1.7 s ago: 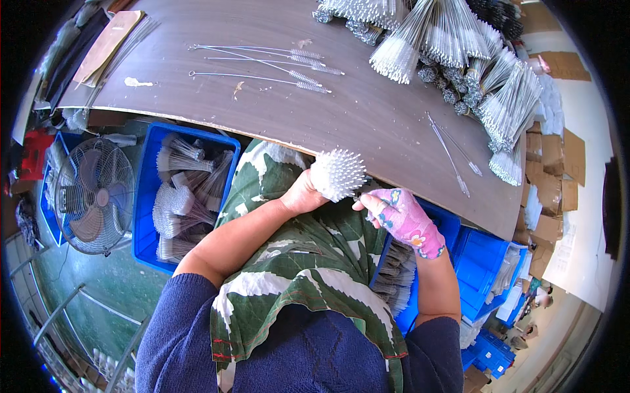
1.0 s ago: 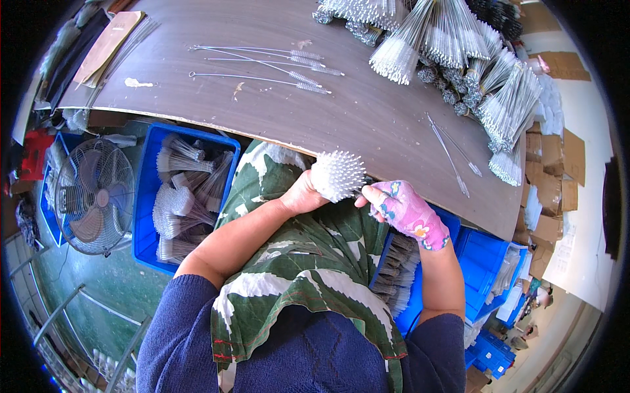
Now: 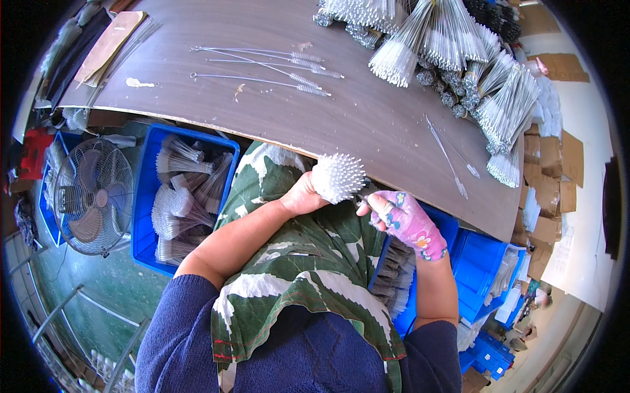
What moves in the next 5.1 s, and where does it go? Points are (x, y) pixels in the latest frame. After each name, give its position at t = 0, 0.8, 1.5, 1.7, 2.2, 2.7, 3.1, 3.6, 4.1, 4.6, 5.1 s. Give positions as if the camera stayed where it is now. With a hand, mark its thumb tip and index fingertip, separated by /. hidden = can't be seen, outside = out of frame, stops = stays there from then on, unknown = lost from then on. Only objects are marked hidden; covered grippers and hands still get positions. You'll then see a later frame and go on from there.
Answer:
bundle of white-bristled wire brushes: (338, 180) (344, 188) (346, 190) (347, 190) (347, 190) (345, 189) (349, 184) (336, 180) (336, 180) (330, 183) (327, 182)
blue-handled thread snips: (369, 199) (380, 194) hidden hidden hidden (389, 196) (386, 188) (370, 188) (393, 190) (368, 201) (360, 199)
left hand: (340, 199)/(349, 180) (339, 192)/(341, 176) (334, 188)/(333, 173) (334, 188)/(333, 173) (333, 188)/(333, 173) (338, 191)/(336, 171) (348, 207)/(359, 189) (341, 192)/(348, 179) (342, 197)/(346, 183) (338, 196)/(342, 181) (337, 199)/(344, 183)
right hand: (373, 195)/(361, 213) (366, 179)/(379, 199) (369, 184)/(377, 208) (368, 184)/(375, 208) (364, 183)/(373, 207) (389, 176)/(381, 204) (359, 212)/(372, 162) (336, 200)/(359, 172) (393, 186)/(381, 183) (374, 194)/(365, 207) (363, 193)/(358, 211)

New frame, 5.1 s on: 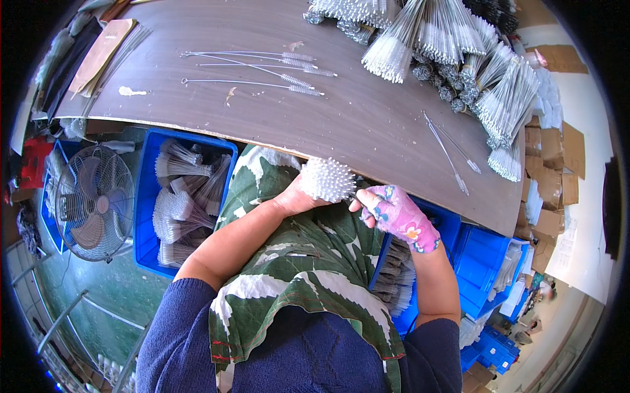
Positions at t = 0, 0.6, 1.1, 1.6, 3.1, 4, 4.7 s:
blue-handled thread snips: (358, 198) (360, 195) (357, 201) (357, 201) (393, 189) (502, 172) (385, 197)
single thin wire brush: hidden hidden hidden hidden hidden (436, 87) (240, 50)
left hand: (336, 198)/(343, 182) (337, 200)/(344, 178) (335, 190)/(342, 177) (332, 193)/(342, 174) (352, 199)/(353, 192) (345, 209)/(348, 199) (341, 211)/(345, 188)
right hand: (361, 192)/(356, 211) (362, 191)/(357, 211) (358, 193)/(353, 215) (359, 193)/(351, 213) (371, 186)/(377, 173) (511, 136)/(507, 138) (363, 203)/(362, 171)

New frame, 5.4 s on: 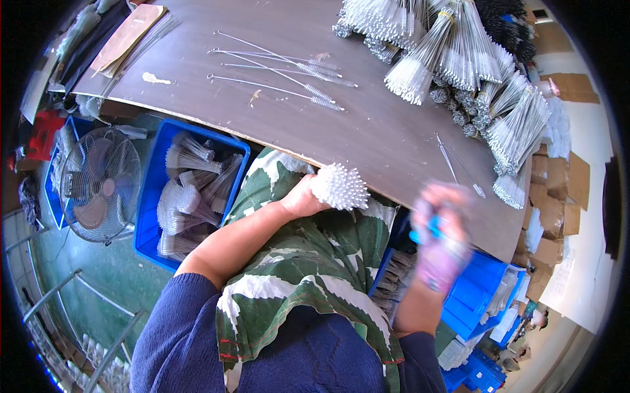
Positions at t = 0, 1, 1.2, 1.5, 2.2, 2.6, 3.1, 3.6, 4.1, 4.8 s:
bundle of white-bristled wire brushes: (338, 189) (342, 191) (344, 191) (346, 190) (345, 191) (344, 192) (347, 198) (352, 200) (357, 207) (348, 190)
blue-handled thread snips: (431, 223) (533, 332) (467, 236) (384, 205) (381, 202) (393, 204) (366, 164) (366, 159) (381, 157) (405, 193)
left hand: (334, 198)/(344, 193) (344, 206)/(350, 191) (346, 204)/(350, 192) (347, 206)/(353, 190) (346, 211)/(351, 189) (346, 214)/(353, 186) (345, 222)/(355, 191) (346, 227)/(355, 210) (348, 235)/(363, 213) (351, 219)/(359, 193)

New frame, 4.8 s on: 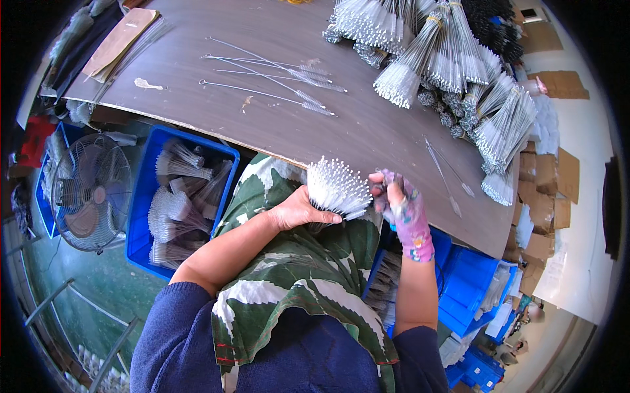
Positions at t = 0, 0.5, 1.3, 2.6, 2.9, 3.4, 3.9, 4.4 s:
bundle of white-bristled wire brushes: (335, 194) (338, 194) (356, 206) (368, 214) stops
blue-handled thread snips: (391, 194) (391, 207) (412, 212) (424, 217) (431, 212) (441, 220) (433, 209) (430, 202)
left hand: (340, 222)/(346, 195) (343, 218)/(344, 201) (366, 212)/(372, 201) (376, 229)/(381, 219) (380, 232)/(384, 219) (377, 224)/(378, 216) (379, 228)/(379, 223) (378, 226)/(383, 218)
right hand: (380, 184)/(371, 177) (369, 208)/(375, 195) (398, 201)/(405, 185) (412, 205)/(418, 195) (411, 201)/(418, 193) (421, 212)/(433, 215) (414, 206)/(423, 200) (408, 202)/(415, 191)

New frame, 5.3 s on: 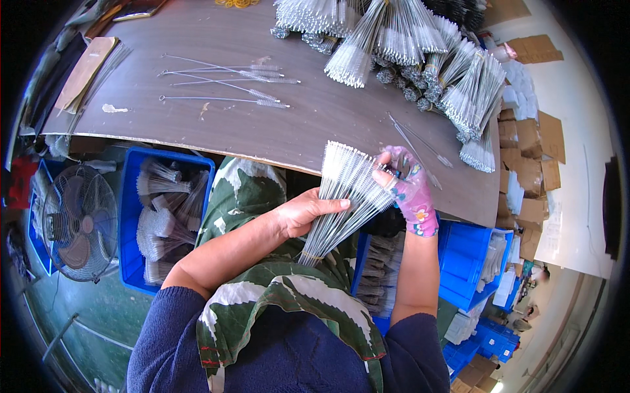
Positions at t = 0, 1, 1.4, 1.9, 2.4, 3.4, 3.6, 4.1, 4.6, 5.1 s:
bundle of white-bristled wire brushes: (340, 198) (328, 196) (328, 195) (323, 193) (331, 192) (334, 192) (335, 192) (337, 199) stops
blue-handled thread snips: (397, 171) (398, 167) (388, 158) (407, 185) (362, 226) (359, 231) (382, 222) (389, 146) (393, 164) (392, 165)
left hand: (348, 202)/(354, 198) (334, 200)/(340, 190) (333, 201)/(334, 193) (336, 206)/(330, 192) (340, 208)/(332, 196) unknown
right hand: (377, 175)/(380, 152) (378, 174)/(383, 165) (370, 165)/(367, 151) (411, 154)/(397, 145) (368, 201)/(342, 219) (366, 202)/(347, 215) (397, 194)/(370, 205) (370, 141)/(365, 146) (370, 175)/(367, 150) (370, 173)/(371, 166)

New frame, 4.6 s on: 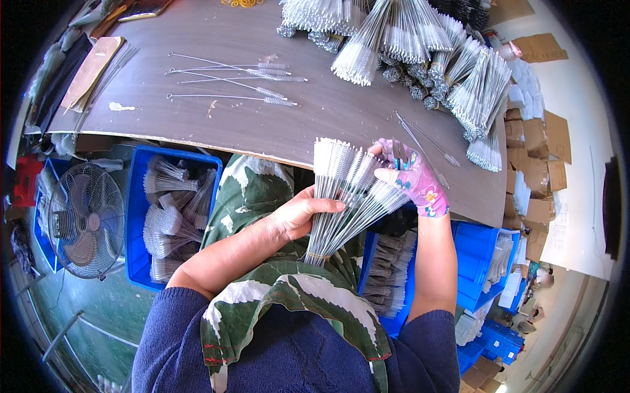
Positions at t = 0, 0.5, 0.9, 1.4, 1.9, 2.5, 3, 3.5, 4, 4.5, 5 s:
blue-handled thread snips: (401, 162) (399, 163) (380, 144) (394, 153) (407, 166) (376, 218) (377, 214) (379, 216) (379, 216) (407, 218) (387, 148)
left hand: (342, 205)/(347, 191) (344, 204)/(345, 194) (345, 201)/(342, 190) (345, 204)/(342, 194) (345, 200)/(344, 195) (347, 203)/(344, 195) (354, 208)/(359, 206) (358, 211)/(365, 211) (359, 213)/(367, 211) (351, 203)/(356, 198) (338, 202)/(349, 192)
right hand: (377, 172)/(375, 148) (378, 171)/(379, 164) (363, 154)/(363, 146) (376, 165)/(375, 152) (403, 144)/(389, 142) (377, 192)/(361, 215) (376, 191)/(363, 216) (379, 195)/(365, 219) (378, 196)/(366, 218) (415, 182)/(388, 205) (365, 158)/(367, 148)

